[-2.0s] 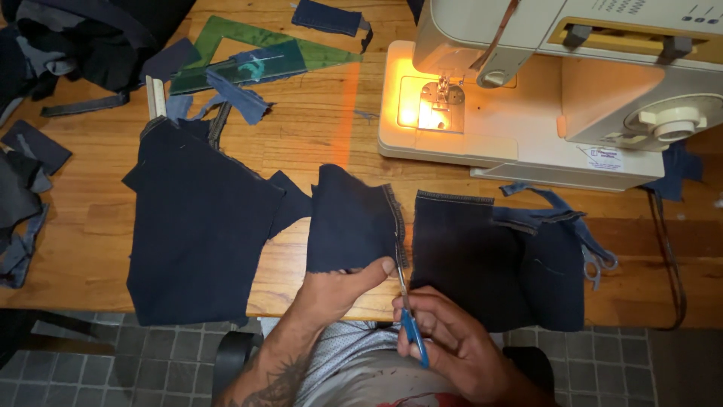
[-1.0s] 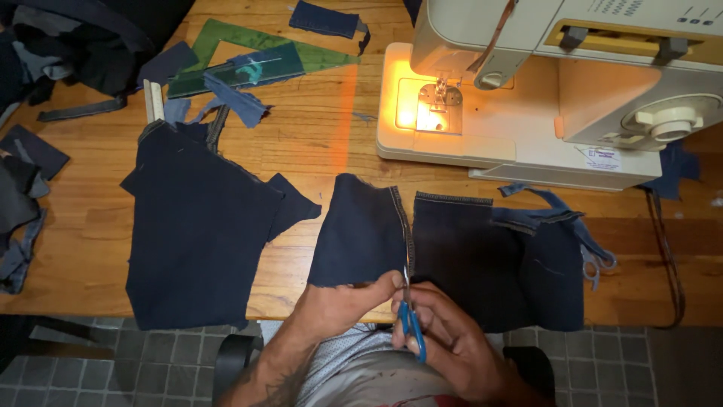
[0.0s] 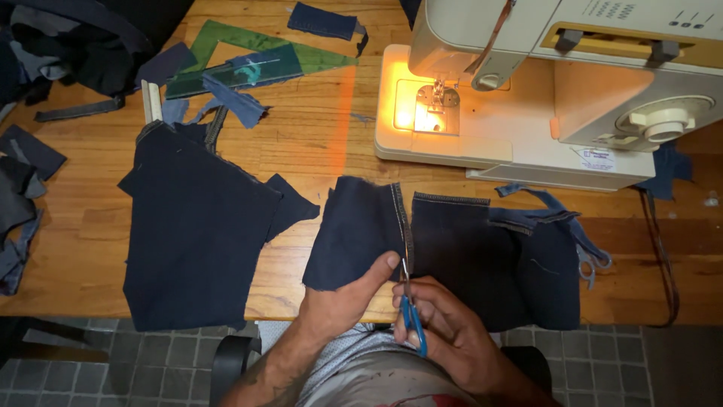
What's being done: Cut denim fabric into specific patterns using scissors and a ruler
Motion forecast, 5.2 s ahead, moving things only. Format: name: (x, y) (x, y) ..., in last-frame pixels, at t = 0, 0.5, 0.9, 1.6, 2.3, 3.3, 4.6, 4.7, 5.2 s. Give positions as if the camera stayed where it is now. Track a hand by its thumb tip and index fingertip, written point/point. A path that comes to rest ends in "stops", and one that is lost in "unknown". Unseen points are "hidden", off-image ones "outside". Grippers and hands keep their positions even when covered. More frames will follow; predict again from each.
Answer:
blue-handled scissors: (408, 300) (410, 300) (408, 301) (412, 301) (411, 300) (410, 305) (420, 296) (421, 296) (427, 295)
small irregular denim piece: (356, 232) (356, 238) (355, 232) (354, 239) (353, 236) (360, 236) (364, 244) stops
left hand: (389, 256)/(355, 198) (393, 262)/(357, 197) (391, 246)/(369, 210) (396, 255)/(371, 223) (397, 250)/(367, 209) (397, 256)/(422, 245) (400, 270)/(375, 204) (404, 271)/(389, 224) (406, 274)/(397, 209)
right hand: (410, 332)/(394, 292) (413, 335)/(399, 295) (408, 336)/(396, 296) (412, 334)/(399, 294) (412, 337)/(399, 294) (412, 341)/(393, 303) (422, 332)/(401, 306) (428, 337)/(402, 306) (448, 340)/(400, 295)

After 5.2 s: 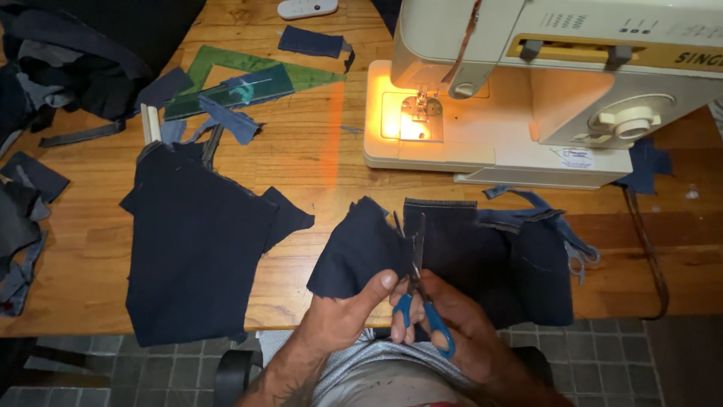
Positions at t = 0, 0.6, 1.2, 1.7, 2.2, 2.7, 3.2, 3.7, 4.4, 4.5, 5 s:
blue-handled scissors: (416, 291) (417, 286) (412, 286) (411, 300) (406, 301) (404, 302) (409, 301) (416, 289) (412, 239) (400, 248) (473, 241)
small irregular denim piece: (358, 249) (358, 248) (360, 244) (366, 246) (360, 246) (358, 247) (358, 252) (358, 251) (300, 222) (300, 228) (300, 228)
short denim hem strip: hidden hidden hidden hidden hidden hidden hidden (395, 282) (392, 219) (378, 231) (291, 95)
left hand: (395, 272)/(385, 211) (391, 271)/(393, 263) (391, 264)/(392, 249) (393, 255)/(414, 239) (389, 254)/(405, 276) (388, 256)/(404, 267) (394, 265)/(403, 276) (395, 260)/(398, 243) (338, 231)/(359, 248) (367, 246)/(372, 253) (301, 105)/(288, 104)
right hand: (436, 331)/(391, 294) (437, 326)/(391, 286) (424, 326)/(392, 295) (422, 336)/(391, 309) (421, 338)/(386, 308) (418, 344)/(385, 310) (420, 341)/(388, 306) (420, 321)/(397, 295) (420, 263)/(389, 248) (411, 265)/(382, 261) (462, 273)/(466, 237)

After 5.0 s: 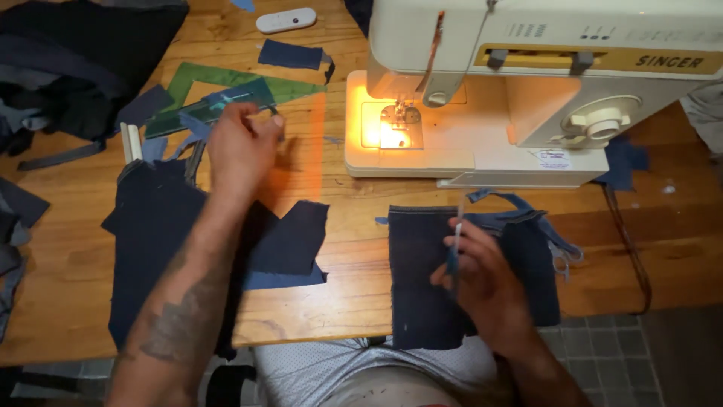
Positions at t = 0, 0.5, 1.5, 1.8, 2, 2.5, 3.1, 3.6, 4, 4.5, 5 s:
blue-handled scissors: (455, 246) (450, 244) (423, 259) (386, 390) outside (338, 394) (338, 390) (337, 385) (336, 377) stops
long rectangular denim piece: (425, 277) (442, 286) (358, 312) (352, 317) (344, 323) (343, 328) (355, 311) (352, 312) (348, 317) (339, 333) (343, 333)
left hand: (280, 120)/(268, 119) (409, 228)/(414, 205) (338, 291)/(330, 296) (327, 322)/(327, 313) (321, 337)/(326, 335) (325, 339)/(329, 345) (326, 345)/(328, 351) (325, 346)/(327, 356) (326, 350)/(327, 360) (312, 321)/(313, 337) (315, 323)/(317, 335)
right hand: (447, 279)/(448, 243) (447, 271)/(445, 236) (436, 309)/(427, 261) outside/(381, 388) outside outside/(328, 405) outside/(329, 392) outside/(328, 388) outside/(328, 381) stops

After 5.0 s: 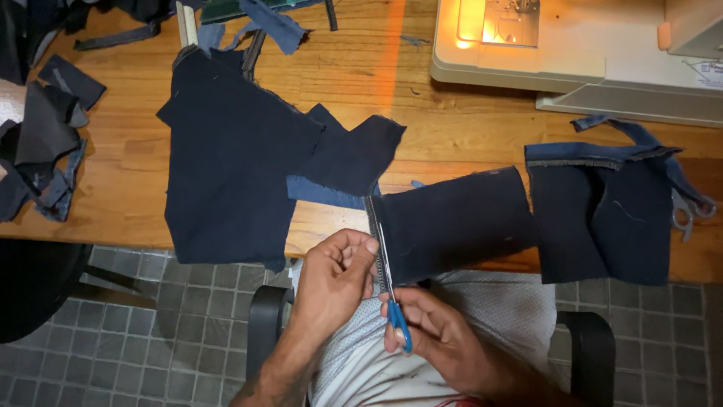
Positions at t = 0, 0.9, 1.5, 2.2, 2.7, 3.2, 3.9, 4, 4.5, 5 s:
blue-handled scissors: (392, 300) (395, 297) (397, 295) (397, 291) (400, 291) (400, 289) (398, 278) (397, 278) (439, 296) (473, 273)
long rectangular denim piece: (456, 224) (457, 224) (457, 222) (457, 223) (458, 225) (459, 225) (460, 223) (460, 222) (410, 174) (421, 177)
long denim hem strip: hidden (379, 253) (378, 255) (381, 261) (386, 266) (388, 270) (392, 282) (391, 283) (365, 153) (302, 108)
left hand: (375, 242)/(376, 255) (377, 235)/(376, 245) (374, 239)/(375, 249) (378, 244)/(376, 255) (376, 230)/(373, 240) (378, 237)/(379, 247) (383, 244)/(381, 254) (382, 244)/(380, 251) (368, 110)/(361, 122) (315, 83)/(306, 96)
right hand: (398, 332)/(382, 305) (400, 330)/(384, 305) (403, 327)/(391, 301) (401, 322)/(387, 303) (405, 320)/(393, 304) (407, 319)/(394, 307) (401, 311)/(379, 282) (405, 311)/(383, 284) (442, 327)/(432, 299) (496, 309)/(479, 281)

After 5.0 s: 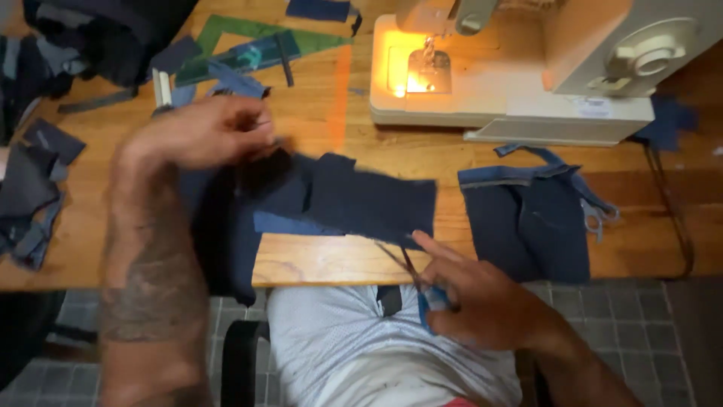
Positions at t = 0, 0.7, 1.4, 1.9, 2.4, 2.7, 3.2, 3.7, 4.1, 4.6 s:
blue-handled scissors: (420, 286) (445, 291) (541, 264) (502, 252) (454, 245) (450, 246) (395, 376) (379, 344) stops
small irregular denim piece: (288, 207) (319, 215) (269, 226) stops
long rectangular denim piece: (371, 205) (391, 207) (324, 162) stops
rectangular denim piece: (505, 232) (505, 232) (505, 236) (425, 241) (418, 251) (416, 253) (429, 252) (430, 257) stops
long denim hem strip: (265, 153) (330, 88) stops
left hand: (273, 132)/(266, 143) (341, 184)/(328, 161) (501, 189)/(499, 180) (365, 213)/(362, 225) (362, 273)/(354, 270) (361, 291)/(361, 294) (361, 296)/(364, 305) (367, 307)/(371, 313) stops
right hand: (441, 316)/(426, 294) (459, 325)/(444, 295) (539, 291)/(538, 275) (506, 281)/(506, 247) (456, 281)/(465, 244) (458, 285)/(457, 250) (405, 401)/(381, 389) (391, 376)/(367, 352) (383, 380)/(368, 352) (380, 375)/(368, 346)

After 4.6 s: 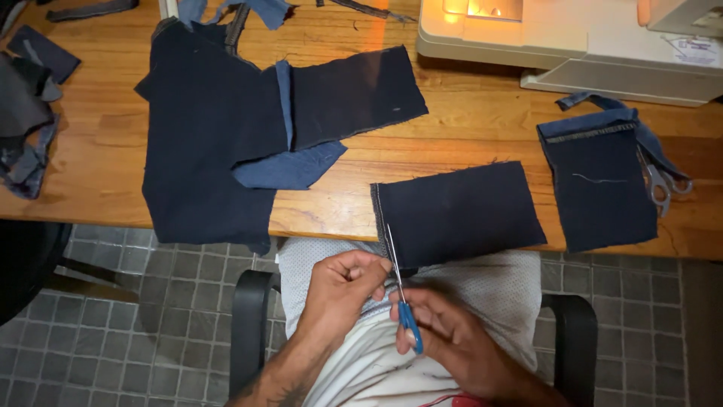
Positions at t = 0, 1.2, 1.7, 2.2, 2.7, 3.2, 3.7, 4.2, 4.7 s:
blue-handled scissors: (402, 300) (399, 294) (402, 303) (402, 297) (403, 299) (404, 293) (396, 286) (395, 272) (395, 260)
left hand: (388, 264)/(390, 270) (381, 253)/(384, 262) (377, 245)/(379, 253) (376, 249)/(379, 256) (379, 256)/(380, 263) (383, 258)/(383, 268) (375, 241)/(374, 253) (377, 231)/(376, 242) (377, 222)/(375, 233)
right hand: (406, 335)/(391, 304) (408, 328)/(388, 302) (408, 335)/(393, 306) (414, 327)/(400, 297) (409, 326)/(392, 304) (411, 323)/(397, 290) (411, 316)/(389, 289) (403, 302)/(384, 278) (403, 293)/(387, 265)

